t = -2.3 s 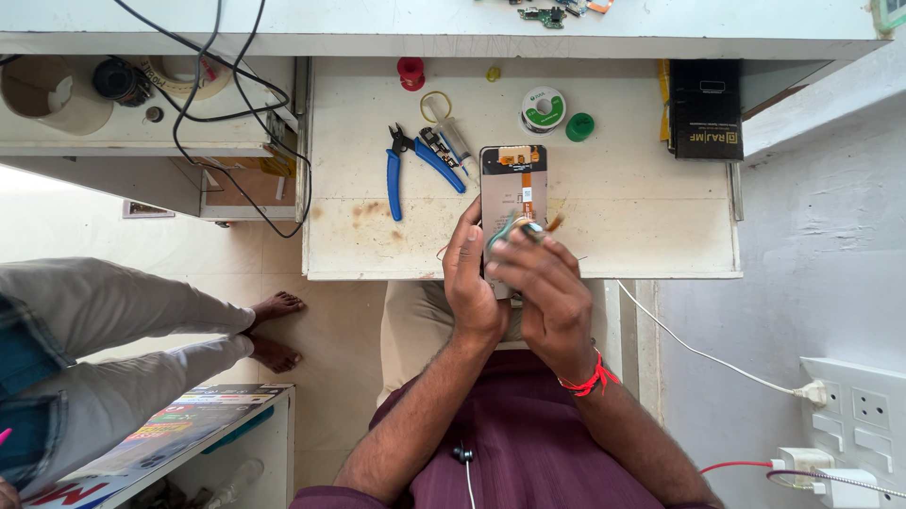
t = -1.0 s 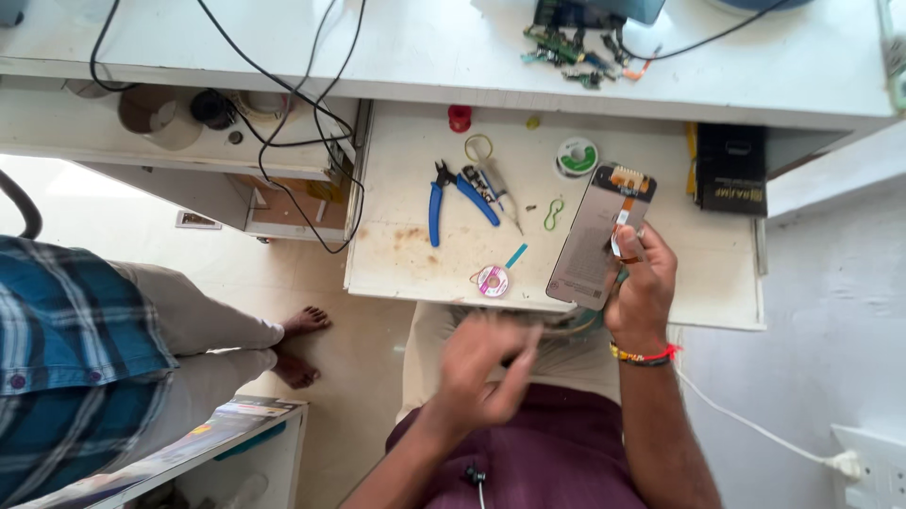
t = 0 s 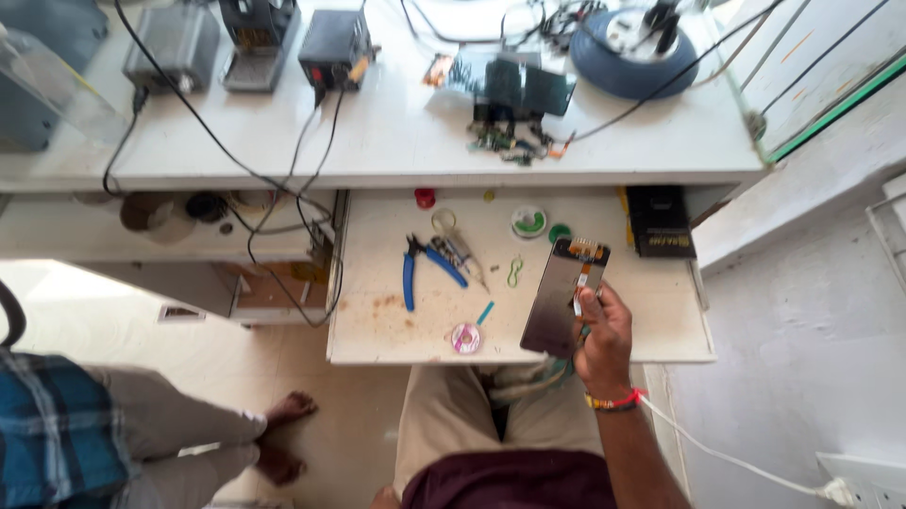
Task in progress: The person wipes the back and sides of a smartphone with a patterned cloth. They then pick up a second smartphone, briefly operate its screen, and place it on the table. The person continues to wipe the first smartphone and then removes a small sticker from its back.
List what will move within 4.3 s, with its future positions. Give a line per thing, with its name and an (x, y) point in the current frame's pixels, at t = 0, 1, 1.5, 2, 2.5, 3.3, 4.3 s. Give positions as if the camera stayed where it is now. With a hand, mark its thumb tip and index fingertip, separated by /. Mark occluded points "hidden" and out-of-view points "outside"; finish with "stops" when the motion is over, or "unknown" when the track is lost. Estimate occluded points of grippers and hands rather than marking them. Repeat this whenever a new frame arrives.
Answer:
black smartphone in pale case: hidden outside (300, 343) (318, 312) (332, 313) (356, 318) (354, 319)
left hand: (437, 467)/(431, 454) outside/(268, 481) (335, 382)/(299, 338) (351, 357)/(314, 308) (325, 335)/(325, 304) (346, 318)/(335, 309) (347, 382)/(340, 373)

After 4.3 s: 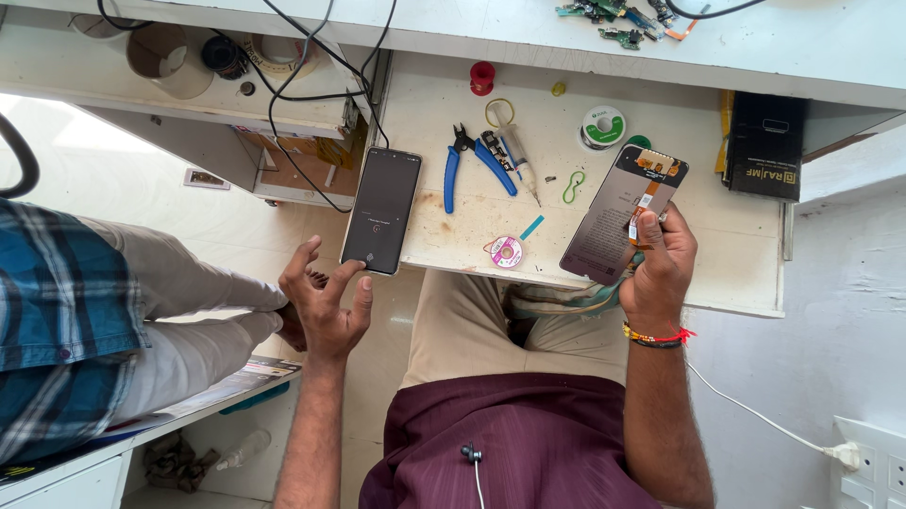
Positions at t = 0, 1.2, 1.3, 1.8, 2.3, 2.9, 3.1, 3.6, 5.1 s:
left hand: (370, 277)/(362, 266) (380, 278)/(373, 258) (380, 278)/(374, 258) (379, 276)/(374, 256) (377, 275)/(373, 257) (379, 277)/(372, 256) (378, 278)/(370, 254) (377, 278)/(371, 257) (354, 245)/(344, 215)

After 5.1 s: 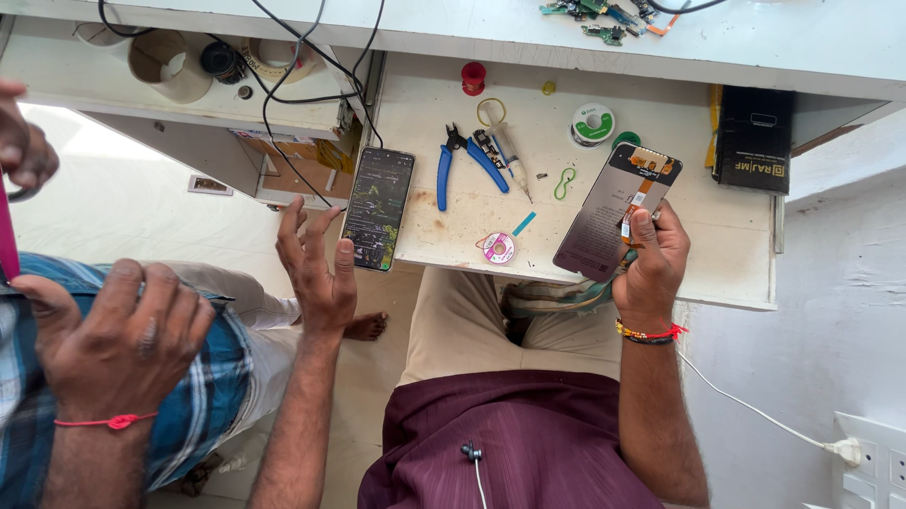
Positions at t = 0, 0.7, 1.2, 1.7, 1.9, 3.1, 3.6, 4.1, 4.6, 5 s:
left hand: (347, 241)/(336, 212) (361, 251)/(353, 213) (357, 243)/(340, 196) (363, 233)/(345, 192) (362, 233)/(345, 194) (336, 241)/(351, 210) (343, 243)/(355, 223) (375, 265)/(335, 221) (400, 272)/(340, 238) (381, 286)/(359, 264)

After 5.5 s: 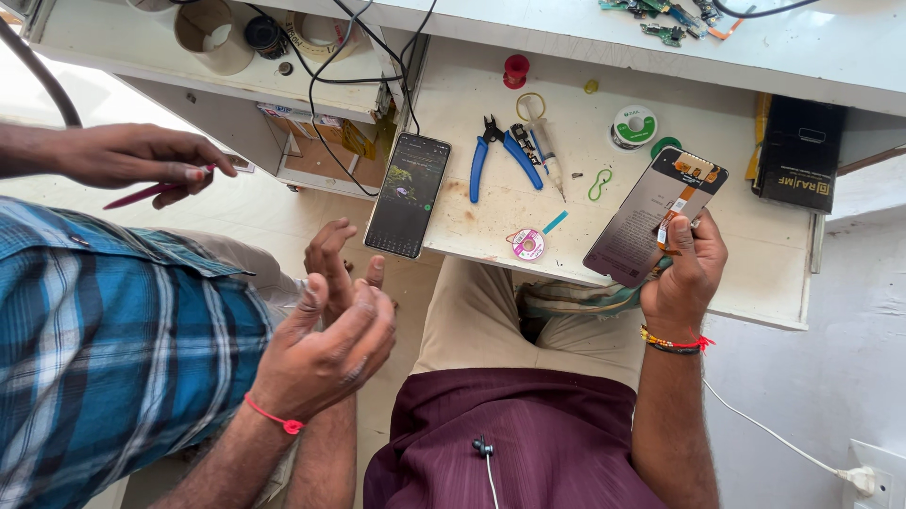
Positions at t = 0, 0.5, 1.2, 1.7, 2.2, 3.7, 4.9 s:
phone display panel with orange flex cable: (653, 218) (651, 219) (654, 219) (653, 220) (655, 230) (576, 173) (608, 220)
patterned striped cloth: (586, 300) (585, 300) (587, 301) (588, 302) (607, 308) (594, 151) (688, 224)
left hand: (375, 267)/(345, 229) (390, 262)/(379, 228) (386, 285)/(376, 253) (364, 275)/(407, 238) (575, 229)/(592, 187) (572, 199)/(617, 164) (601, 199)/(593, 164)
right hand: (687, 219)/(669, 210) (684, 218)/(669, 217) (685, 219)/(669, 218) (685, 219)/(670, 218) (696, 229)/(669, 225) (573, 234)/(607, 140) (737, 173)/(712, 139)

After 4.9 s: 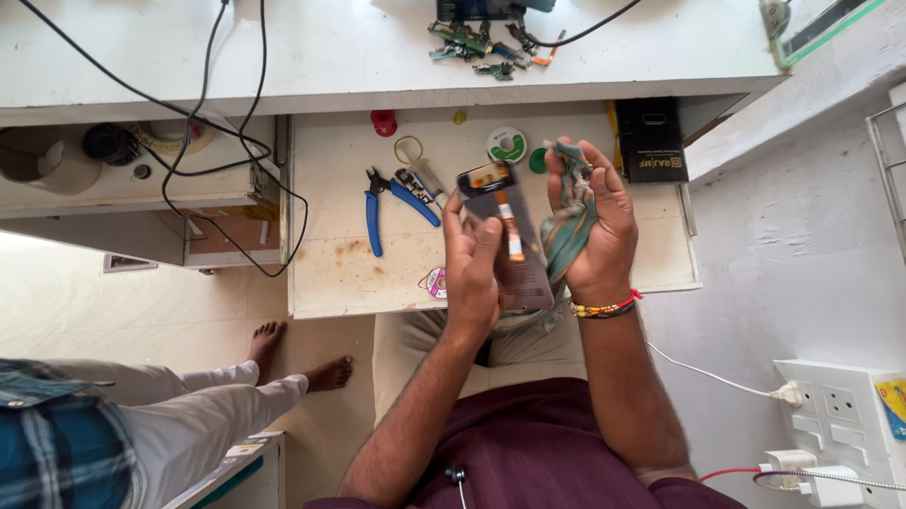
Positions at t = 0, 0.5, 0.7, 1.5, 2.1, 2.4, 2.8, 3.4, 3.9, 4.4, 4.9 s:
phone display panel with orange flex cable: (505, 238) (464, 204) (463, 241) (475, 255) (487, 276) (477, 253) (482, 259) (483, 242) (468, 227) (449, 227) (497, 228)
patterned striped cloth: (569, 226) (467, 279) (481, 227) (472, 220) (467, 215) (467, 232) (464, 173) (459, 261) (454, 254) (459, 245) (462, 182)
left hand: (491, 224)/(478, 188) (422, 208)/(466, 158) (424, 213)/(470, 166) (435, 220)/(484, 183) (447, 221)/(486, 190) (436, 215)/(481, 179) (445, 222)/(488, 179) (429, 214)/(479, 174) (418, 202)/(463, 159) (401, 207)/(446, 160) (435, 204)/(485, 158)
right hand: (592, 173)/(566, 146) (476, 304)/(455, 215) (473, 257)/(474, 165) (466, 236)/(475, 153) (491, 210)/(470, 148) (499, 268)/(478, 240) (487, 285)/(469, 196) (497, 347)/(472, 269) (481, 335)/(461, 257) (474, 298)/(456, 248) (485, 255)/(471, 204)

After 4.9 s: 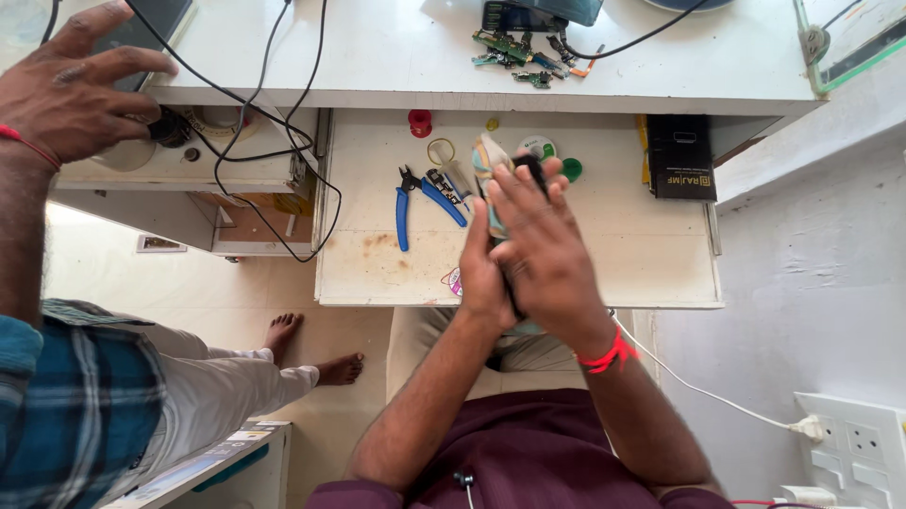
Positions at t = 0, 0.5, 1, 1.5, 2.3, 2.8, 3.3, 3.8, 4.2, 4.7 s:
phone display panel with orange flex cable: (521, 226) (508, 210) (472, 214) (496, 205) (523, 253) (502, 231) (510, 212) (517, 260) (494, 255) (468, 242)
patterned striped cloth: (493, 177) (474, 195) (487, 234) (494, 225) (532, 202) (532, 215) (545, 290) (467, 262) (441, 265) (449, 239)
left hand: (463, 198)/(514, 158) (455, 214)/(507, 179) (436, 204)/(487, 173) (462, 203)/(517, 178) (495, 215)/(540, 199) (467, 194)/(512, 177) (509, 191)/(478, 155) (448, 208)/(505, 196) (416, 186)/(458, 197) (415, 178)/(457, 200)
right hand: (509, 249)/(499, 199) (480, 267)/(479, 193) (493, 302)/(489, 225) (502, 285)/(498, 206) (529, 268)/(531, 187) (528, 251)/(527, 201) (586, 249)/(567, 221) (497, 284)/(476, 257) (448, 311)/(447, 266) (463, 294)/(452, 265)

